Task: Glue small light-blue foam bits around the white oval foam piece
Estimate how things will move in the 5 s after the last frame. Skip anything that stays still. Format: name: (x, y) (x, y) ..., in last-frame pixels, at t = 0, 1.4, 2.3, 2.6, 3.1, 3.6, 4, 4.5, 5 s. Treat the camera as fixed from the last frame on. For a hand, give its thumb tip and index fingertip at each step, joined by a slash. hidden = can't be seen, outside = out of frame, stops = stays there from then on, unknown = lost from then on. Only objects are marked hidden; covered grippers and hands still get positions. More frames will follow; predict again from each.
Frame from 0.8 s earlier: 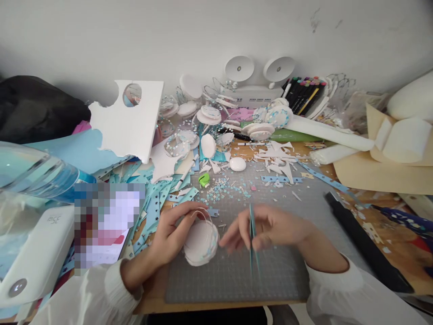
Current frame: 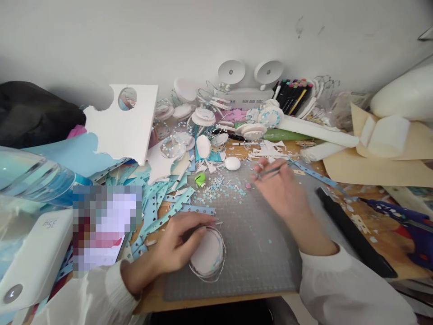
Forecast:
teal tweezers: hidden (302, 163) (241, 189) (236, 190) (236, 191) (236, 191) (237, 190) (239, 189) (243, 192)
smartphone with lit screen: (110, 227) (110, 227) (110, 227) (110, 227) (110, 227) (113, 228) (116, 227) (121, 211) (115, 215)
left hand: (203, 229)/(217, 222) (143, 188)/(141, 193) (195, 207)/(201, 212) (186, 205)/(198, 195) (187, 213)/(192, 198) (123, 219)/(99, 203) (134, 216)/(103, 199) (136, 203)/(113, 189) (197, 197)/(200, 198)

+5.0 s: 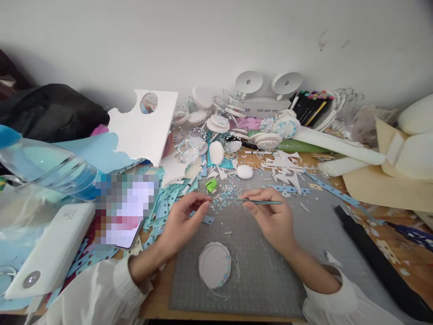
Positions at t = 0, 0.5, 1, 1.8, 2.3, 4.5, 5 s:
teal tweezers: (259, 202) (250, 218) (253, 210) (249, 211) (223, 259) (189, 253) (187, 251)
blue hot glue gun: (413, 236) (413, 236) (413, 236) (413, 236) (413, 236) hidden (264, 195)
tiny pale foam bit: hidden (213, 214) (215, 216) (220, 222) (208, 220) hidden (204, 212)
left hand: (210, 203)/(213, 204) (213, 216)/(215, 219) (214, 219)/(218, 222) (217, 223)/(220, 227) (211, 218)/(209, 241) (208, 219)/(199, 239) (206, 218)/(197, 240)
right hand: (246, 202)/(252, 205) (239, 222)/(245, 221) (250, 209)/(254, 211) (246, 207)/(251, 215) (215, 242)/(214, 253) unknown

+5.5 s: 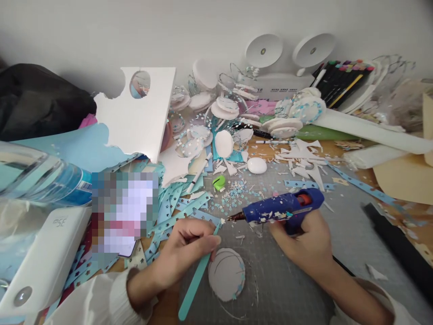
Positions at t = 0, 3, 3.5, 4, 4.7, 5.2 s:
white oval foam piece with wire loops: (227, 274) (227, 274) (227, 274) (227, 274) (236, 258) (235, 258)
teal tweezers: (200, 274) (201, 284) (207, 285) (276, 283) (308, 231) (309, 241)
blue hot glue gun: (284, 208) (404, 243) stops
tiny pale foam bit: (223, 220) hidden hidden hidden (253, 239) (253, 243)
left hand: (219, 237)/(207, 265) (217, 235)/(218, 259) (220, 236)/(222, 260) (226, 243)/(229, 261) (231, 283)/(240, 248) (228, 281)/(237, 248)
right hand: (272, 216)/(282, 225) (377, 249)/(408, 265) (309, 287)/(288, 279) (258, 252)/(240, 251) (285, 233)/(289, 233) (283, 243)/(290, 243)

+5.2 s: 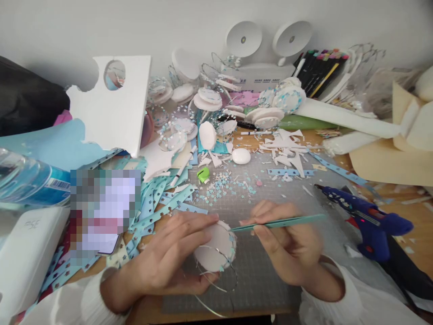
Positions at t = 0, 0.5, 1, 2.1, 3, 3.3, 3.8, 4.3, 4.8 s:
white oval foam piece with wire loops: (216, 246) (216, 245) (216, 247) (217, 252) (216, 253) (214, 259) (211, 272) stops
teal tweezers: (278, 222) (278, 221) (279, 228) (274, 210) (258, 209) (265, 190) (244, 188) (231, 198) (240, 199)
left hand: (210, 268)/(213, 235) (212, 270)/(215, 236) (211, 274)/(215, 239) (211, 283)/(216, 247) (211, 279)/(213, 254) (213, 288)/(217, 248) (217, 318)/(228, 249) (174, 230)/(194, 229) (184, 209)/(192, 212)
right hand: (257, 227)/(259, 225) (257, 225)/(258, 223) (258, 232)/(258, 228) (260, 213)/(260, 211) (246, 215)/(246, 217) (261, 191)/(260, 192) (228, 194)/(234, 195) (219, 201)/(220, 202) (226, 202)/(230, 203)

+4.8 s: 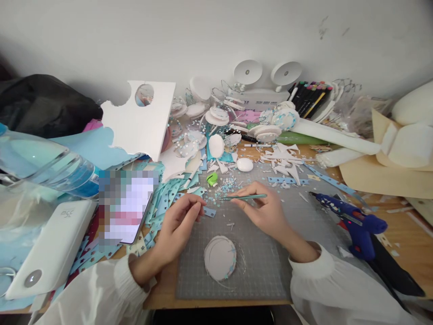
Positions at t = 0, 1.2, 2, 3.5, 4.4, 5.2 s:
teal tweezers: (246, 197) (243, 205) (241, 203) (247, 210) (245, 214) (241, 220)
left hand: (201, 203)/(206, 206) (211, 216)/(211, 216) (210, 216)/(212, 218) (210, 216)/(215, 217) (183, 194)/(186, 210) (194, 201)/(200, 204)
right hand: (234, 200)/(237, 200) (236, 208)/(246, 207) (236, 204)/(245, 204) (237, 216)/(248, 214) (234, 219)/(241, 219) (231, 224)/(234, 225)

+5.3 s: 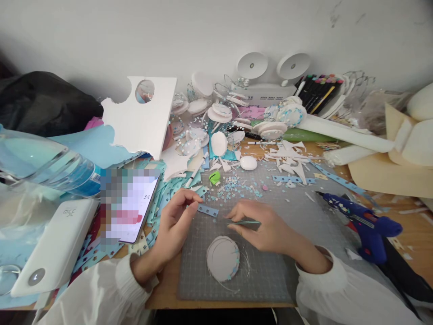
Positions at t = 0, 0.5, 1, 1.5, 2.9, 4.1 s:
teal tweezers: (242, 222) (247, 212) (241, 220) (245, 214) (248, 205) (254, 213)
left hand: (195, 201)/(202, 205) (196, 202)/(204, 205) (196, 202)/(206, 206) (195, 202)/(205, 206) (212, 215)/(217, 216) (210, 215)/(214, 219)
right hand: (233, 226)/(235, 226) (236, 214)/(245, 217) (231, 224)/(235, 224) (234, 217)/(241, 220) (242, 208)/(254, 209) (245, 215)/(258, 214)

